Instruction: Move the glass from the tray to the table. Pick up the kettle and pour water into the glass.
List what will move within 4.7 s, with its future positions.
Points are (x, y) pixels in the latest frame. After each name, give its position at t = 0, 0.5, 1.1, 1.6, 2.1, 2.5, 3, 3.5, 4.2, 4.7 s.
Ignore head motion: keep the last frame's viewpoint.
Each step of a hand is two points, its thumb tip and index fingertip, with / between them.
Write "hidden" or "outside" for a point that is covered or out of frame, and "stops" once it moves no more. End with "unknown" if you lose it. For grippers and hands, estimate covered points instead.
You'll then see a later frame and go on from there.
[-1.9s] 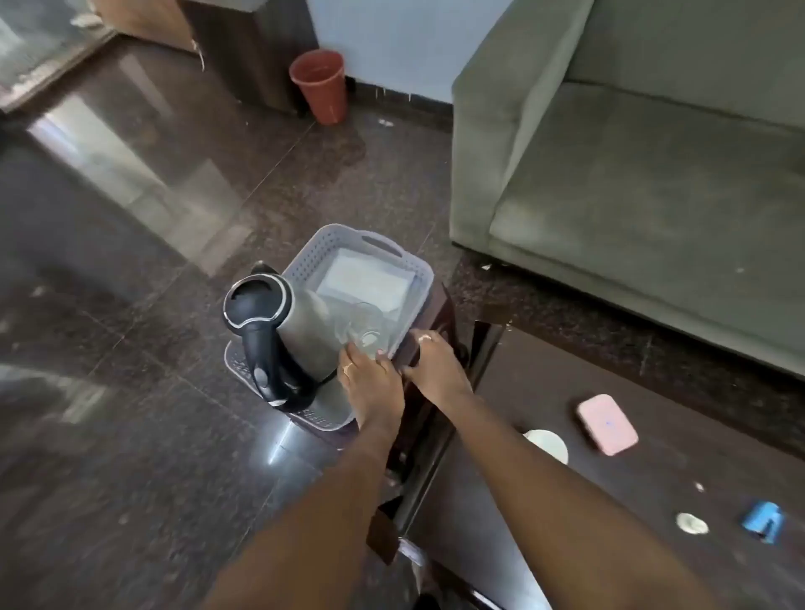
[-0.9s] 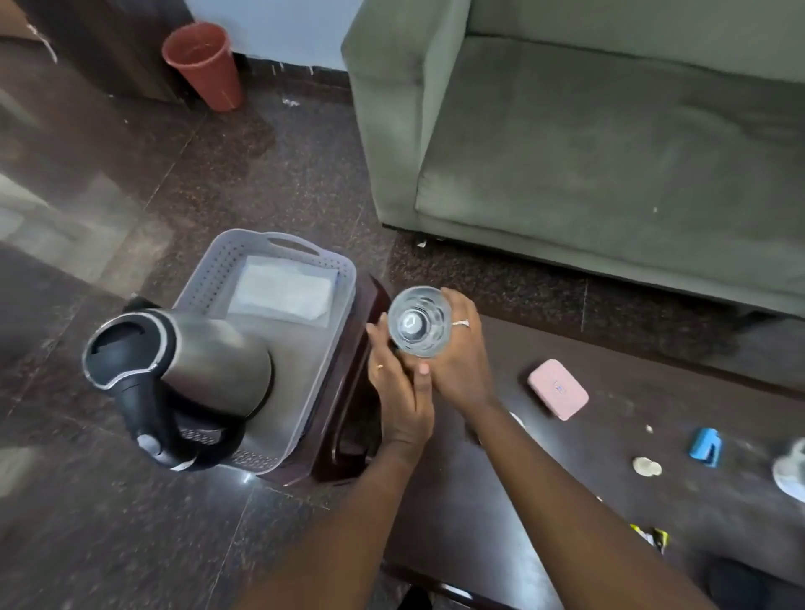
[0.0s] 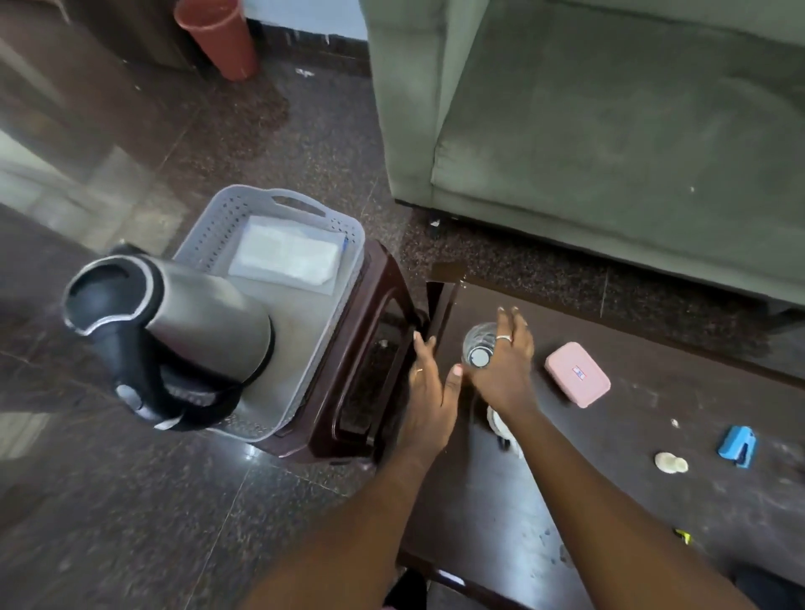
clear drinking glass: (481, 347) (465, 368) (465, 368) (475, 357) (483, 348) stops
steel kettle with black handle: (170, 333) (162, 324) (171, 313) (395, 277) (613, 373) (602, 365) (613, 372) (617, 380) stops
right hand: (461, 362)/(501, 311) (74, 392)/(130, 405) (150, 359)/(163, 359) (448, 305)/(470, 281) (644, 366)/(675, 361) (582, 352)/(619, 342) (578, 345)/(608, 334) (589, 357)/(616, 346) stops

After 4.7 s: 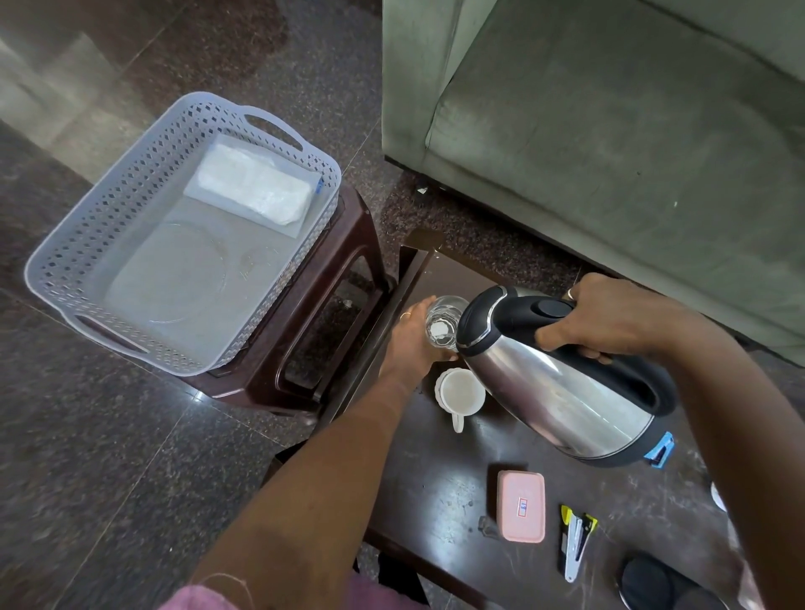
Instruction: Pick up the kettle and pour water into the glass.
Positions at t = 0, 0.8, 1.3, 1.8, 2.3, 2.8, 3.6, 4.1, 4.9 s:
right hand: (541, 343)/(571, 341) (544, 346)/(580, 345) (547, 344)/(587, 345) (549, 341)/(590, 344) (548, 343)/(594, 356) (545, 342)/(592, 354) (546, 339)/(593, 345) (547, 338)/(593, 344) (542, 341)/(588, 349)

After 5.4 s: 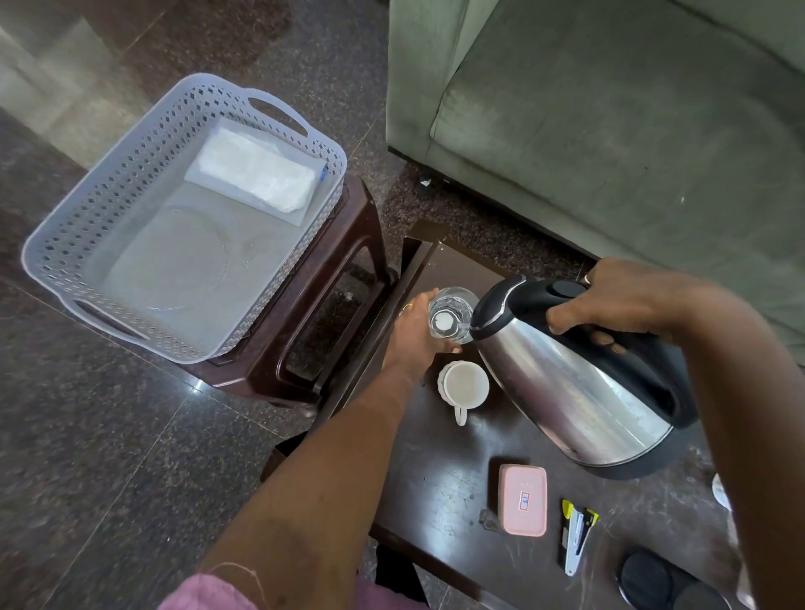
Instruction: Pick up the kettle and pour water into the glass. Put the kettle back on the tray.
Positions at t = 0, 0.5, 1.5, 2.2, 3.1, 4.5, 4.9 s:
clear drinking glass: (452, 314) (451, 314) (453, 320) hidden (339, 334) (441, 310) (546, 341)
steel kettle with black handle: (579, 374) (578, 375) (591, 371) (442, 210) (182, 201) (136, 235) (136, 235)
left hand: (462, 354)/(434, 293) (461, 353)/(435, 294) (451, 353)/(425, 294) (190, 275)/(159, 216) (118, 337)/(61, 309) (405, 328)/(404, 273) (524, 349)/(524, 297)
right hand: (553, 329)/(598, 336) (552, 331)/(597, 339) (626, 350)/(666, 362) (448, 201)/(466, 197) (118, 245)/(139, 244) (424, 331)/(453, 281) (524, 359)/(573, 307)

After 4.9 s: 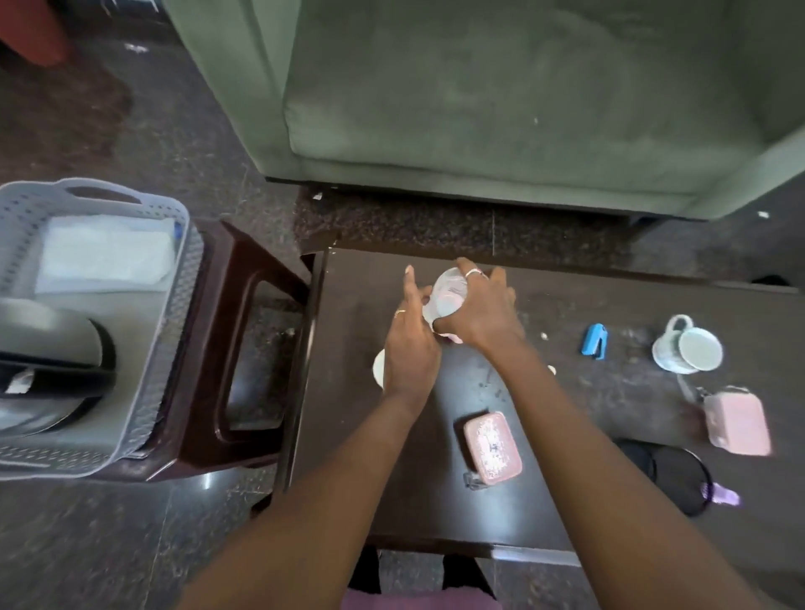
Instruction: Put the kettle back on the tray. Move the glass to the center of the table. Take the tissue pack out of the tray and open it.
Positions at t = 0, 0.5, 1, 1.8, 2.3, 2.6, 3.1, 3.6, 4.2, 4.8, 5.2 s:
clear drinking glass: (447, 297) (558, 297) (551, 291) (567, 296) stops
clear zip bag with blue seal: (107, 254) (107, 254) (107, 254) (107, 254) (107, 254) (107, 254) (91, 254) (67, 260) (163, 211) (411, 315) (464, 330)
white folded tissues: (107, 253) (107, 253) (107, 253) (107, 253) (107, 253) (107, 253) (91, 255) (68, 263) (182, 221) (403, 327) (453, 349)
left hand: (424, 314)/(402, 267) (542, 310)/(530, 265) (541, 304)/(529, 267) (439, 307)/(425, 264) (151, 275)/(112, 237) (124, 284)/(88, 261) (131, 296)/(109, 271) (111, 294)/(106, 278) (150, 203)/(188, 210) (364, 335)/(335, 311) (409, 264)/(415, 255)
right hand: (432, 323)/(458, 257) (545, 319)/(564, 269) (544, 313)/(560, 263) (511, 236)/(513, 239) (185, 226)/(186, 220) (149, 244)/(146, 246) (149, 250)/(151, 235) (134, 247)/(117, 231) (224, 238)/(222, 231) (447, 303)/(433, 283) (508, 328)/(513, 305)

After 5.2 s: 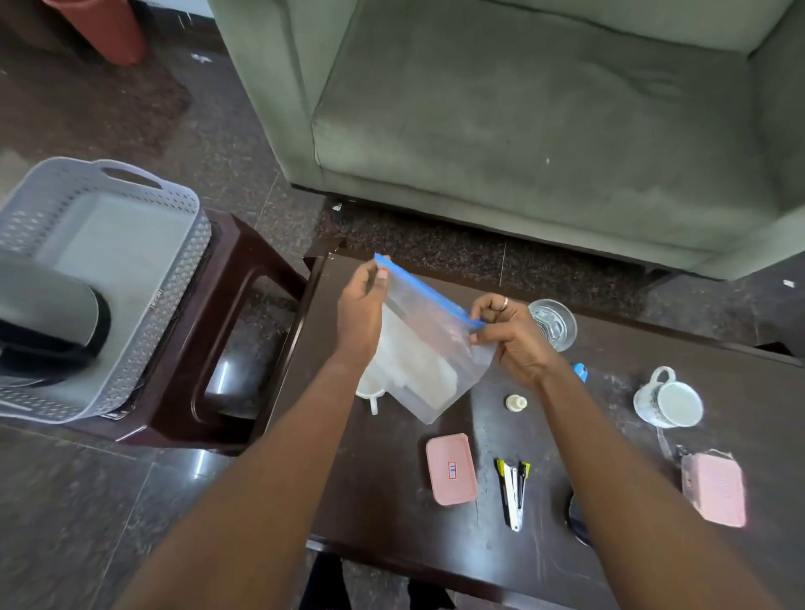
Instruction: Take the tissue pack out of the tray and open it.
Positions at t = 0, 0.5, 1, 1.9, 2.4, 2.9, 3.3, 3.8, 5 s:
clear zip bag with blue seal: (425, 342) (435, 312) (445, 317) (420, 331) (406, 341) (417, 344) (433, 322) (420, 320) (450, 307)
white folded tissues: (413, 360) (434, 330) (440, 331) (422, 343) (414, 354) (426, 358) (445, 347) (436, 361) (428, 312)
left hand: (382, 273)/(391, 266) (403, 279)/(398, 244) (416, 273)/(408, 262) (353, 302)/(356, 296) (354, 309)/(357, 307) (412, 292)/(413, 302) (425, 302)/(422, 302) (392, 294)/(385, 295) (421, 270)/(434, 248)
right hand: (469, 347)/(471, 323) (452, 290)/(467, 269) (417, 269)/(410, 259) (476, 280)/(468, 277) (426, 308)/(420, 291) (426, 297)/(423, 297) (434, 292)/(435, 293) (446, 303)/(441, 310) (418, 295)/(412, 295)

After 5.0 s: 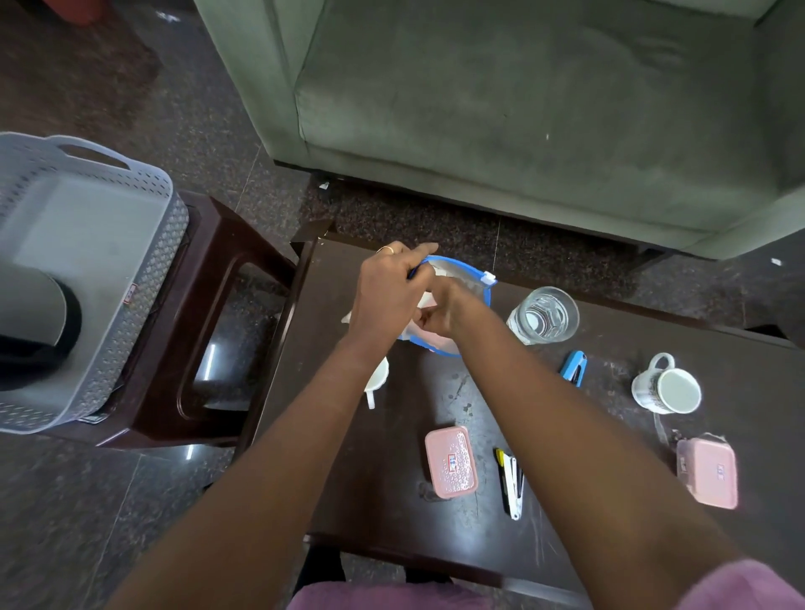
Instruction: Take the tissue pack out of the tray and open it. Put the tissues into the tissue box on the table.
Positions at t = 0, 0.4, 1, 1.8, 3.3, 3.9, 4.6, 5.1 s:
clear zip bag with blue seal: (450, 299) (453, 303) (449, 304) (446, 277) (630, 405) (647, 450) (640, 457) (621, 463)
white folded tissues: (425, 302) (420, 320) (441, 303) (528, 288) (699, 544) (632, 526) (614, 520) (628, 525)
left hand: (420, 262)/(433, 237) (421, 269)/(435, 247) (429, 277)/(440, 258) (412, 256)/(426, 264) (609, 384)/(593, 410) (627, 420)/(600, 449) (612, 443)/(596, 463) (606, 444)/(613, 452)
right hand: (416, 285)/(408, 285) (416, 281)/(410, 284) (452, 297)/(453, 296) (534, 269)/(537, 261) (677, 511)/(689, 505) (644, 512)/(633, 486) (621, 510)/(612, 504) (665, 482)/(678, 454)

